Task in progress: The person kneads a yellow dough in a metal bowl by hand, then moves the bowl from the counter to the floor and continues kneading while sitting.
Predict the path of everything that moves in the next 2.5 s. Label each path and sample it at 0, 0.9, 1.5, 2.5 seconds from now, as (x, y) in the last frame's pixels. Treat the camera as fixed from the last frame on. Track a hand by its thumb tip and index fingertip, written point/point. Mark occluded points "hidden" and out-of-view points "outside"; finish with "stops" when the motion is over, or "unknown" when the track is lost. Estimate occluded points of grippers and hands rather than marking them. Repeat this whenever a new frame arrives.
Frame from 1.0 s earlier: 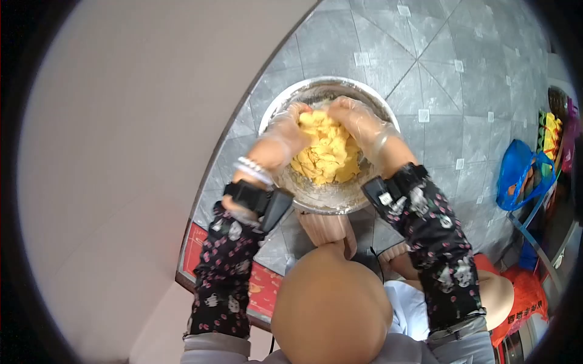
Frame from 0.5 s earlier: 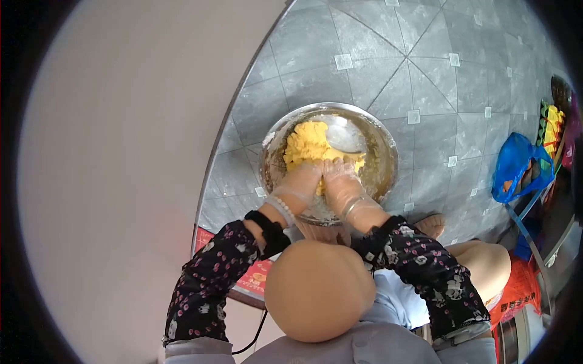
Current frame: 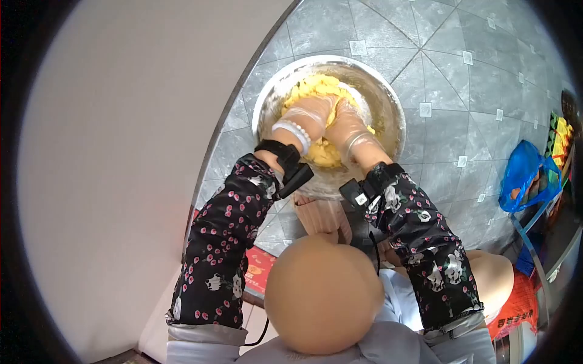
yellow dough: (322, 116) (316, 162) (323, 140) (317, 150)
left hand: (324, 109)/(327, 105) (313, 148)/(309, 137) (326, 145)/(325, 149) (290, 134)/(301, 113)
right hand: (325, 127)/(341, 104) (318, 171)/(327, 153) (343, 151)/(345, 143) (319, 120)/(321, 124)

